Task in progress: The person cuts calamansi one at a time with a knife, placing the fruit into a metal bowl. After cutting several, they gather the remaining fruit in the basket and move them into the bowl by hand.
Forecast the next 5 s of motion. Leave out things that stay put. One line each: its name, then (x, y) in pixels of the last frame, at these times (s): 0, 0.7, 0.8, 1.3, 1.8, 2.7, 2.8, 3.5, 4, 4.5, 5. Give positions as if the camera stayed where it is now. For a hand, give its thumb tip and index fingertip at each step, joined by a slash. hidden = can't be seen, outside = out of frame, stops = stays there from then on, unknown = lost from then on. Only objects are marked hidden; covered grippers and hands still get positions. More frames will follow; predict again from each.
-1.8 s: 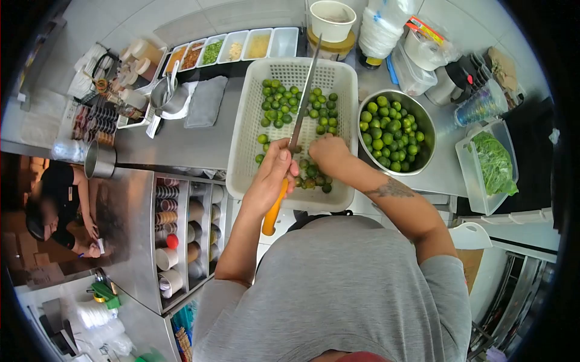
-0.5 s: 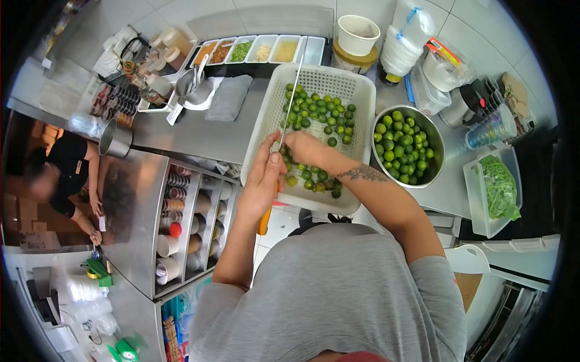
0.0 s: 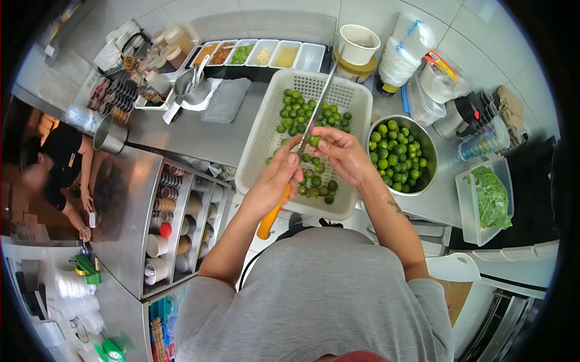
long knife with orange handle: (306, 134) (327, 147) (327, 149) (349, 153) (319, 143) (307, 133) (321, 137) (333, 147) (309, 138) (277, 141) (284, 142)
small green calamansi: (314, 141) (328, 133) (326, 136) (383, 152) hidden hidden hidden hidden hidden hidden hidden
small green calamansi: hidden hidden hidden hidden hidden (318, 140) (322, 140) (330, 138) hidden hidden hidden
left hand: (292, 152)/(298, 141) (316, 171)/(310, 144) (317, 172)/(310, 144) (339, 163)/(337, 152) (317, 155)/(307, 140) (296, 147)/(302, 138) (310, 148)/(314, 140) (325, 170)/(318, 142) (307, 146)/(308, 140) (271, 154)/(273, 147) (275, 155)/(282, 147)
right hand: (319, 142)/(310, 130) (331, 141)/(325, 128) (329, 144)/(322, 131) (383, 162)/(380, 147) (351, 157)/(343, 150) (321, 142)/(314, 132) (325, 144)/(319, 133) (334, 145)/(328, 135) (377, 151)/(379, 134) (291, 158)/(287, 152) (314, 135)/(302, 133)

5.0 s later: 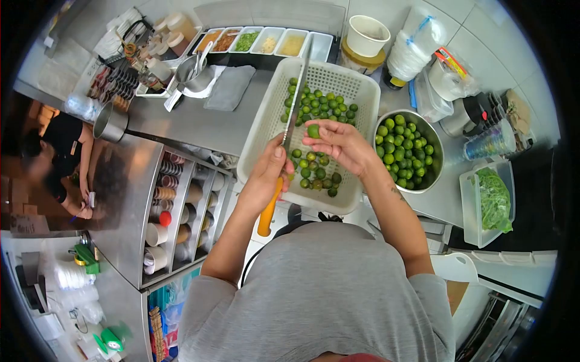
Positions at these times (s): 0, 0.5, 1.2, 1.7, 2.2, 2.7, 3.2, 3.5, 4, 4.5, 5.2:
long knife with orange handle: (289, 132) (317, 128) (319, 143) (328, 143) (338, 136) (299, 132) (299, 137) (299, 138) (287, 140) (266, 141) (256, 130)
small green calamansi: (314, 131) (333, 136) (322, 132) (329, 134) (384, 141) hidden hidden hidden hidden hidden hidden
left hand: (279, 146)/(286, 138) (310, 145)/(314, 140) (307, 164)/(303, 138) (317, 163)/(314, 136) (324, 151)/(324, 138) (290, 134)/(296, 134) (289, 139)/(295, 139) (288, 141)/(293, 138) (274, 145)/(286, 145) (255, 146)/(265, 142) (247, 147)/(256, 140)
right hand: (320, 127)/(308, 123) (340, 135)/(327, 128) (326, 141)/(321, 124) (332, 142)/(327, 129) (377, 148)/(380, 132) (189, 347)/(182, 337) outside/(183, 359) outside/(187, 359) outside/(192, 361) (162, 314)/(165, 298) (286, 159)/(283, 157)

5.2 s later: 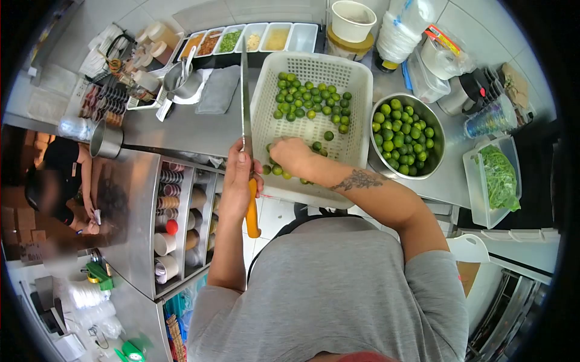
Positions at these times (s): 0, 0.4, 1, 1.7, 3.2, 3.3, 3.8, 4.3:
long knife with orange handle: (246, 132) (282, 132) (317, 130) (317, 134) (265, 131) (271, 131) (268, 134) (307, 124)
small green calamansi: hidden (307, 129) (322, 130) (322, 136) hidden hidden hidden hidden
small green calamansi: hidden hidden hidden hidden (269, 146) (274, 143) (302, 127) (319, 131)
left hand: (239, 152)/(248, 142) (272, 144)/(279, 135) (309, 145)/(314, 135) (308, 150)/(311, 137) (263, 142)/(268, 136) (265, 142)/(270, 136) (259, 142)/(272, 135) (301, 134)/(311, 144)
right hand: (283, 156)/(280, 154) (314, 127)/(303, 121) (329, 130)/(319, 123) (326, 134)/(315, 130) (346, 142)/(337, 127) (310, 156)/(297, 150) (311, 131)/(297, 119) (323, 134)/(314, 123)

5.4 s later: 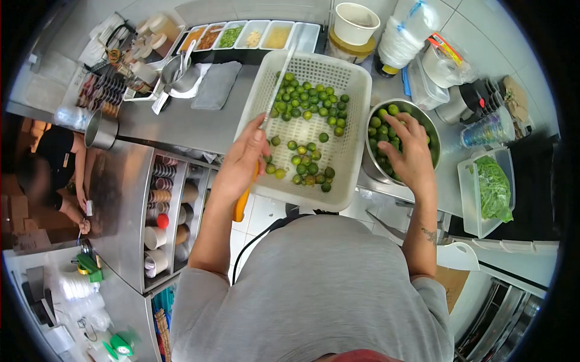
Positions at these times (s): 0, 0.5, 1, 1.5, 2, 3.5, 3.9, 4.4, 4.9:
long knife with orange handle: (266, 122) (255, 130) (292, 120) (320, 129) (329, 131) (257, 135) (301, 129) (308, 133) (300, 135)
small green calamansi: (275, 140) (290, 133) (308, 124) (322, 128) (322, 127) hidden hidden hidden hidden
small yellowish-green calamansi: hidden hidden hidden hidden hidden (288, 134) (306, 133) (309, 138) (309, 140)
left hand: (263, 130)/(266, 118) (247, 147)/(246, 130) (282, 134)/(287, 124) (310, 144)/(310, 128) (318, 153)/(311, 130) (247, 145)/(259, 136) (292, 143)/(299, 133) (298, 151)/(302, 138) (294, 151)/(299, 144)
right hand: (381, 144)/(385, 120) (266, 143)/(260, 139) (311, 125)/(300, 111) (327, 128)/(318, 117) (326, 135)/(319, 122) (295, 129)/(282, 121) (312, 133)/(302, 125) (314, 139)/(302, 130) (313, 142)/(302, 132)

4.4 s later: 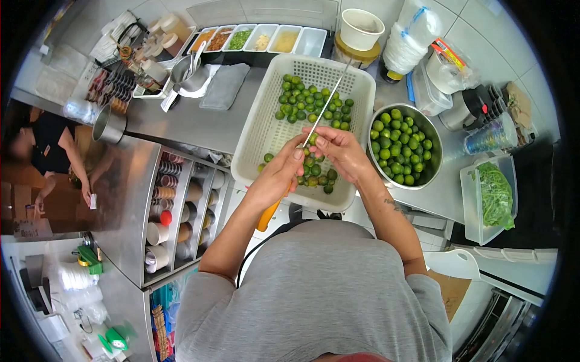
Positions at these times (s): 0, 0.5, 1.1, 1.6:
long knife with orange handle: (311, 133) (304, 135) (325, 135) (294, 123)
left hand: (301, 150)/(306, 138) (297, 149)/(302, 145) (314, 157)/(309, 133) (286, 132)/(292, 123)
right hand: (317, 139)/(306, 131) (316, 143)/(306, 132) (326, 135)/(320, 125) (388, 145)/(391, 125)

